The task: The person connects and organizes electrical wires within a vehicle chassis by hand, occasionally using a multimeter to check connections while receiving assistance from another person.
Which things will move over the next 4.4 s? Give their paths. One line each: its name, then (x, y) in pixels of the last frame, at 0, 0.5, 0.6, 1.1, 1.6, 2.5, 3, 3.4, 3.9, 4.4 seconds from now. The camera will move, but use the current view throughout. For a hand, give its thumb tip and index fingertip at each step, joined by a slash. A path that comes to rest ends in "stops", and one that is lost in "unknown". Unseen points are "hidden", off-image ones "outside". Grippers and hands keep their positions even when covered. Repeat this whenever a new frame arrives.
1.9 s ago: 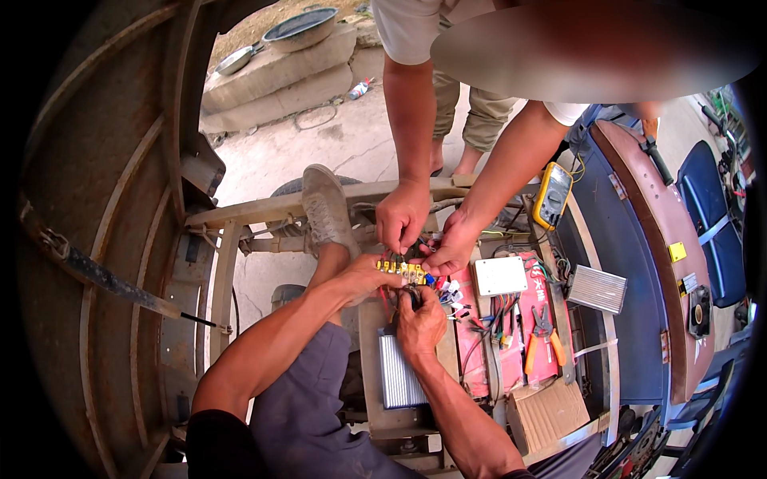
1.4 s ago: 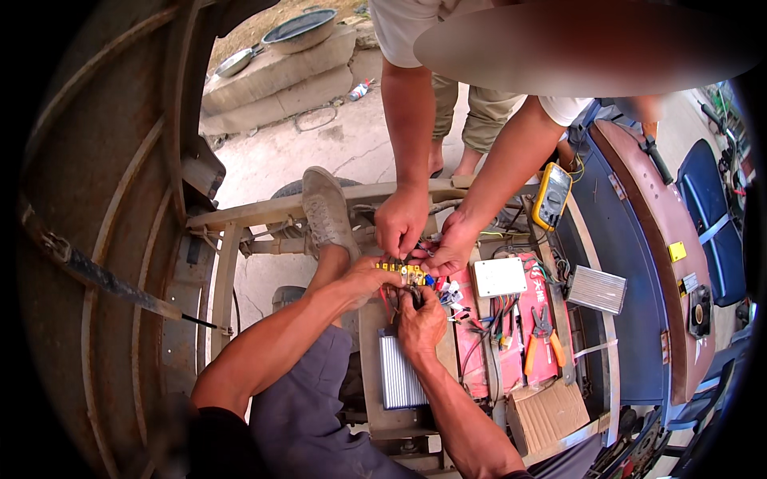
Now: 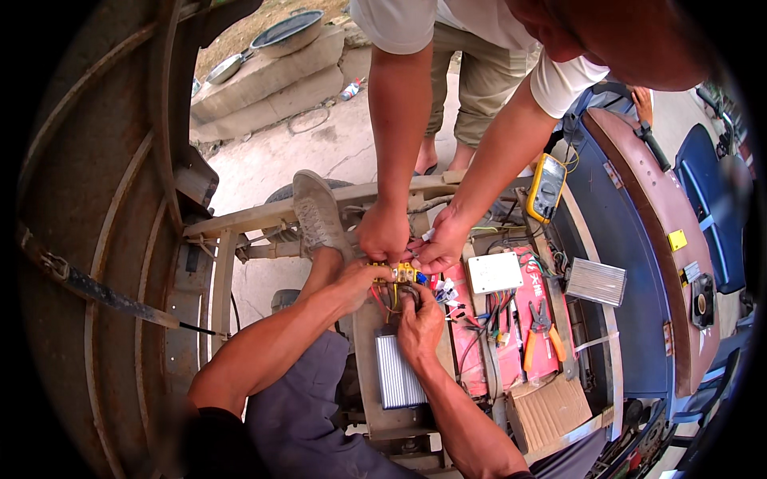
yellow terminal block: (397, 272) (388, 270) (388, 268) (372, 267) (409, 272) (390, 253) (395, 257) (400, 261) (407, 266) (394, 261)
small metal socket wrench: (411, 293) (457, 288) (570, 264) (644, 169) (649, 175) (491, 255) (480, 259) (475, 263) (445, 274) (415, 274)
left hand: (391, 275)/(394, 270) (378, 275)/(386, 261) (377, 274)/(385, 259) (374, 275)/(380, 259) (397, 275)/(398, 270) (401, 264)/(404, 260) (404, 265)/(405, 263) (409, 264)/(410, 261) (408, 274)/(406, 267) (408, 274)/(406, 269)
right hand: (405, 293)/(412, 288) (469, 287)/(468, 267) (568, 262)/(566, 245) (652, 177)/(651, 179) (640, 177)/(635, 174) (469, 257)/(468, 250) (460, 260)/(460, 257) (458, 263)/(457, 259) (434, 274)/(435, 269) (418, 278)/(419, 267)

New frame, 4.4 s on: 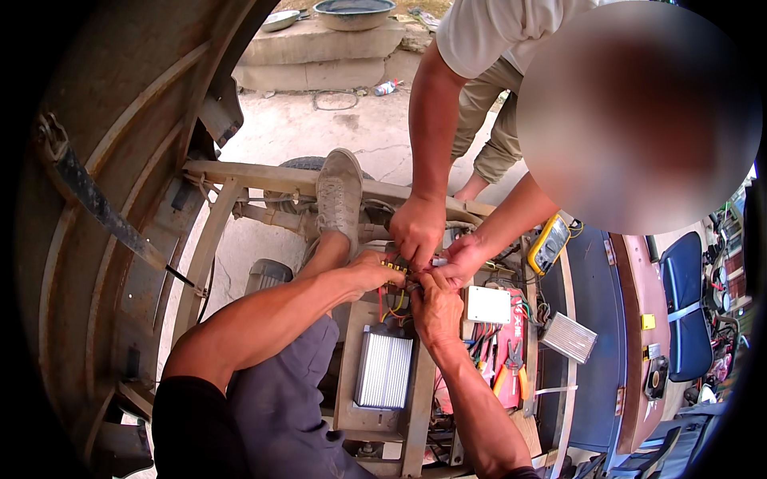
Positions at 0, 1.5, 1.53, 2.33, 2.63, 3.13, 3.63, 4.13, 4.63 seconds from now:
small metal socket wrench: (415, 285) hidden hidden hidden hidden hidden hidden (448, 283) (418, 303)
right hand: (417, 290)/(420, 280) (415, 283)/(415, 271) (415, 284)/(414, 271) (414, 283)/(415, 274) (414, 283)/(418, 275) (412, 284)/(415, 274) (414, 284)/(416, 275) (435, 278)/(435, 278) (415, 304)/(415, 302)

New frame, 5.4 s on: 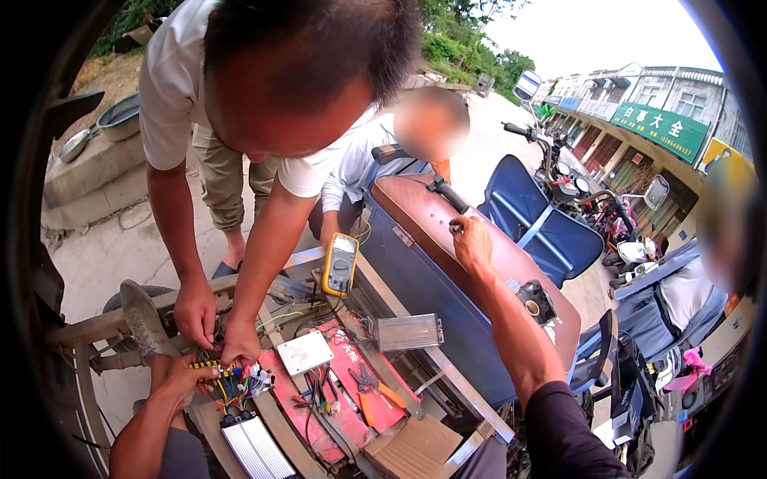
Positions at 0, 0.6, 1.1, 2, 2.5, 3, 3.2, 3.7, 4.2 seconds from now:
small metal socket wrench: (457, 228) (387, 283) (297, 350) (231, 364) stops
right hand: (457, 229)/(451, 225) (450, 215)/(449, 213) (289, 349)/(281, 343) (240, 366)/(232, 358) (239, 364)/(232, 354) (243, 368)/(233, 355) (243, 368)/(233, 354) stops

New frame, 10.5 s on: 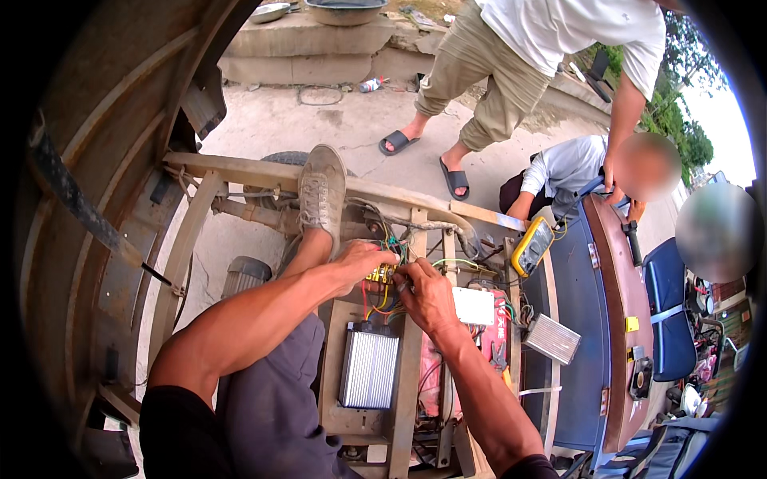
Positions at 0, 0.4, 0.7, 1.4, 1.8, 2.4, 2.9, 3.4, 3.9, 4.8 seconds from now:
small metal socket wrench: (403, 280) (403, 280) (431, 268) (597, 273) (624, 260) (629, 259) (434, 294) (420, 287) (417, 286) (413, 284)
left hand: (397, 259)/(393, 262) (398, 258)/(394, 262) (398, 257)/(394, 263) (376, 261)/(374, 262) (369, 261)/(367, 261) (388, 264)/(383, 269) (399, 266)/(397, 267) stops
right hand: (401, 279)/(405, 274) (401, 280)/(404, 273) (417, 262)/(419, 261) (592, 263)/(594, 258) (621, 258)/(622, 257) (623, 253)/(622, 255) (425, 287)/(425, 281) (411, 281)/(414, 276) stops

